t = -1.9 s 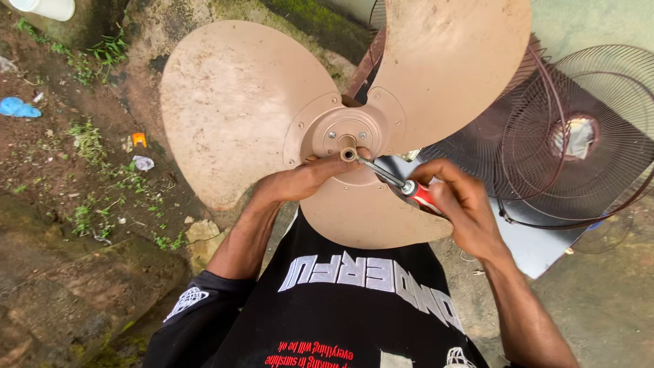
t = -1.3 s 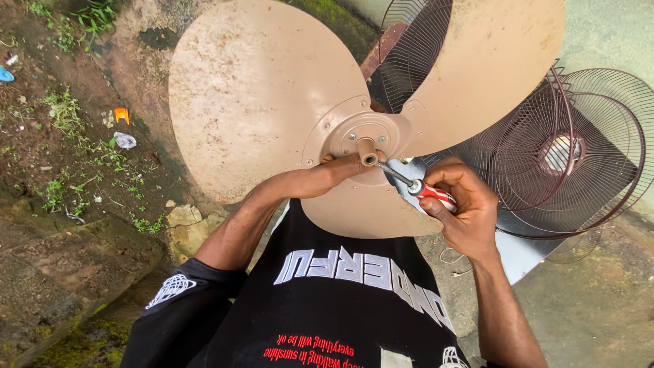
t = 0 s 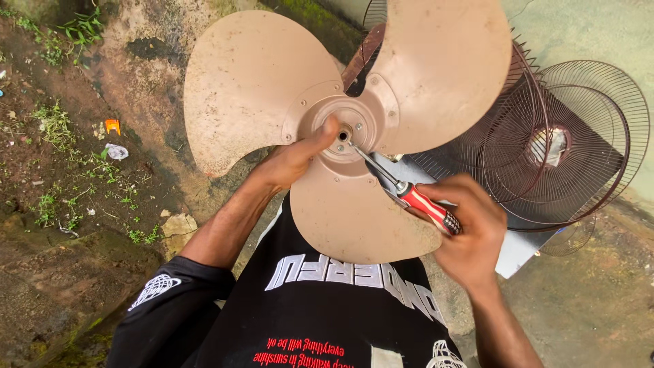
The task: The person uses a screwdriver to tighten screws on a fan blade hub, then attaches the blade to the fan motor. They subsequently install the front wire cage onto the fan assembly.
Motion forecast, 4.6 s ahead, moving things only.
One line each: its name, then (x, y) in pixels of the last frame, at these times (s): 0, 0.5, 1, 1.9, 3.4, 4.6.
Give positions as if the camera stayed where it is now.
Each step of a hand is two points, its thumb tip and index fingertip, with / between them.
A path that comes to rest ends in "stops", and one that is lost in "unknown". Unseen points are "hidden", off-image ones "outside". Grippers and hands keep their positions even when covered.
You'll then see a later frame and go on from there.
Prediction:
beige three-blade fan propeller: (343, 131) (352, 128) (348, 121) (354, 116) (359, 121) (363, 128)
red and white handled screwdriver: (409, 192) (412, 194) (421, 184) (419, 171) (430, 175) (434, 192)
left hand: (333, 126)/(356, 127) (356, 120)/(367, 126) (349, 110)/(366, 121) (349, 86)/(370, 95) (368, 102)/(371, 110) (375, 114)/(377, 118)
right hand: (411, 213)/(424, 186) (422, 202)/(432, 175) (443, 206)/(449, 178) (423, 218)/(439, 173) (444, 204)/(445, 169) (462, 211)/(449, 179)

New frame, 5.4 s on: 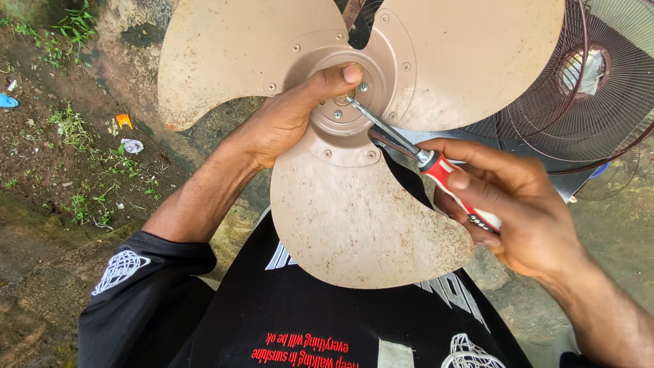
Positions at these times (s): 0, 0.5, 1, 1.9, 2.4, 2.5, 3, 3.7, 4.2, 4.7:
beige three-blade fan propeller: (343, 96) (336, 79) (361, 109) (358, 103) (334, 86) (332, 89) (331, 82) (332, 81) (335, 81) (351, 103)
red and white handled screwdriver: (431, 164) (433, 147) (424, 142) (426, 142) (418, 155) (413, 158) (410, 149) (411, 156) (414, 160) (418, 154)
left hand: (341, 84)/(353, 80) (347, 116)/(362, 109) (388, 148)/(394, 145) (370, 140)/(368, 100) (336, 78)/(350, 87) (334, 83)/(350, 93) (332, 72)/(347, 79) (328, 60)/(351, 70) (334, 72)/(346, 76) (380, 140)/(382, 149)
right hand: (456, 182)/(431, 150) (450, 171)/(451, 133) (425, 162)/(427, 129) (427, 157)/(432, 126) (429, 175)/(429, 145) (436, 180)/(424, 153) (444, 149)/(426, 134) (442, 162)/(416, 156) (428, 174)/(420, 160) (420, 168)/(417, 153)

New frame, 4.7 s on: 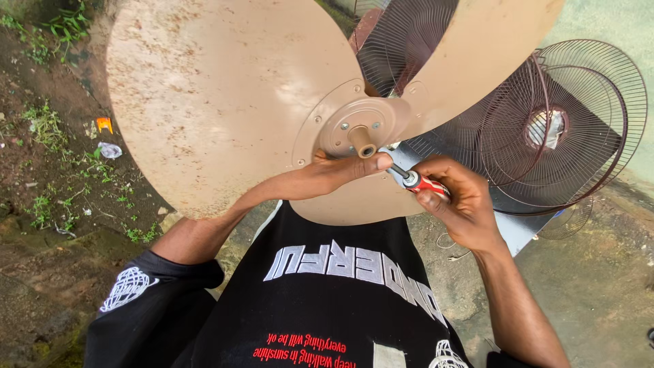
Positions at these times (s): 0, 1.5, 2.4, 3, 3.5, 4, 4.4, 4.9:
beige three-blade fan propeller: (358, 130) (342, 114) (344, 109) (343, 116) (342, 116) (349, 109) (342, 99) (345, 110)
red and white handled screwdriver: (415, 181) (409, 198) (414, 188) (406, 188) (409, 186) (411, 186) (403, 172) (400, 193)
left hand: (383, 166)/(382, 173) (361, 147)/(363, 145) (361, 145)/(360, 143) (353, 114)/(363, 114) (351, 107)/(364, 109) (358, 104)/(365, 103) (343, 98)/(354, 100) (354, 116)/(354, 112)
right hand: (417, 194)/(414, 180) (416, 196)/(390, 180) (439, 198)/(403, 182) (408, 204)/(402, 170) (427, 206)/(424, 183) (434, 191)/(412, 174) (424, 196)/(414, 163) (420, 195)/(392, 182)

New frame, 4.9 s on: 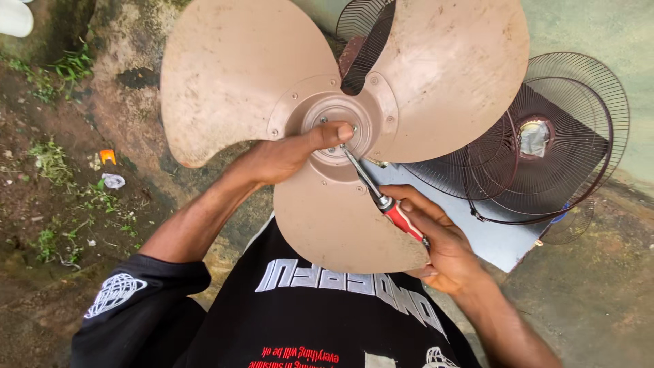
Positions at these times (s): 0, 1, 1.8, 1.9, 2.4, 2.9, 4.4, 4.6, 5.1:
beige three-blade fan propeller: (336, 129) (339, 120) (332, 115) (333, 111) (329, 114) (332, 124) (338, 139) (341, 139) (348, 137)
red and white handled screwdriver: (389, 205) (393, 190) (380, 187) (384, 181) (377, 187) (378, 181) (398, 199) (393, 199) (391, 201)
left hand: (344, 134)/(346, 131) (339, 104)/(354, 109) (331, 96)/(345, 101) (331, 93)/(344, 101) (330, 95)/(344, 106) (337, 104)/(352, 113) (347, 117)/(359, 125) (349, 120)/(361, 129) (357, 118)/(364, 130)
right hand: (409, 207)/(382, 195) (421, 229)/(407, 190) (386, 213)/(377, 180) (383, 207)/(383, 172) (383, 206)/(374, 177) (381, 203)/(391, 167) (390, 208)/(410, 186) (380, 210)/(399, 184) (378, 199)/(400, 182)

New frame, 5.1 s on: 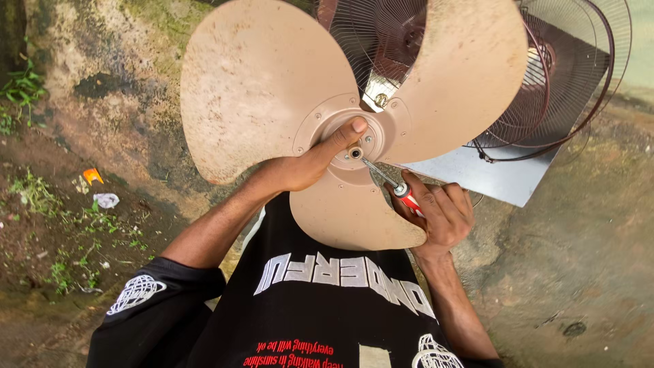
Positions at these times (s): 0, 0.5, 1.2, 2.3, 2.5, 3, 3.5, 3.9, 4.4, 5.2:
beige three-blade fan propeller: (352, 141) (331, 159) (320, 162) (378, 142) (379, 139) (378, 141) (366, 145) (369, 137) (371, 131) (364, 119)
red and white handled screwdriver: (403, 191) (426, 215) (379, 198) (418, 140) (420, 137) (409, 135) (393, 137) (398, 138) (365, 160) (373, 154)
left hand: (359, 125)/(365, 129) (327, 154)/(339, 156) (299, 137)/(309, 135) (368, 103)/(363, 144) (368, 92)/(372, 128) (373, 76)/(365, 78) (371, 108)/(359, 97) (367, 110)/(360, 95) (360, 110)/(351, 106) (314, 61)/(314, 66)
right hand: (389, 190)/(409, 173) (411, 213)/(413, 210) (367, 203)/(367, 173) (381, 145)/(392, 132) (384, 136)/(393, 127) (376, 139)/(385, 130) (363, 149)/(373, 137) (373, 141)/(378, 135) (373, 135)/(376, 132) (360, 140)/(370, 125)

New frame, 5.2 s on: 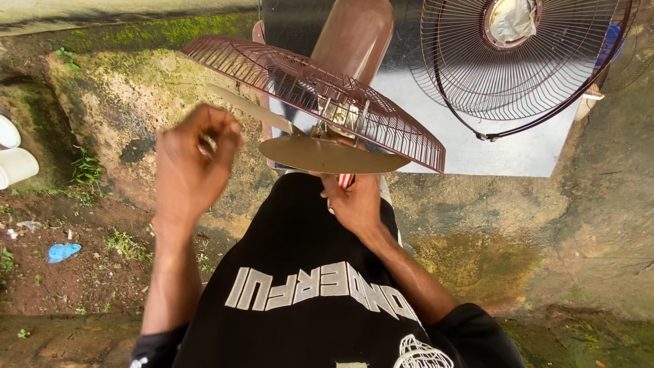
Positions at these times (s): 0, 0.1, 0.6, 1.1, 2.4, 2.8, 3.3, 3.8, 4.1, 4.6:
beige three-blade fan propeller: (322, 145) (313, 146) (283, 140) (285, 147) (273, 137) (275, 136) (274, 128) (271, 123) stops
red and white handled screwdriver: (345, 179) (351, 178) (448, 227) (384, 50) (362, 23) (365, 25) (357, 279) (283, 208) (286, 191) (285, 191)
maroon fan motor with rear wire cage: (340, 74) (340, 74) (340, 74) (340, 74) (315, 89) (319, 79) (281, 141) stops
left hand: (235, 124)/(240, 125) (258, 153)/(249, 143) (292, 159)/(274, 138) (286, 159)/(269, 137) (272, 160)/(261, 133) (273, 159)/(258, 133) (271, 157)/(259, 134) (281, 154)/(273, 131) (284, 149)/(277, 129) (283, 148)/(278, 128)
right hand: (325, 170)/(332, 148) (332, 174)/(336, 143) (432, 240)/(419, 230) (347, 52)/(358, 17) (320, 55)/outside (331, 52)/outside (361, 280)/(347, 271) (291, 215)/(277, 192) (293, 199)/(282, 176) (285, 201)/(279, 173)

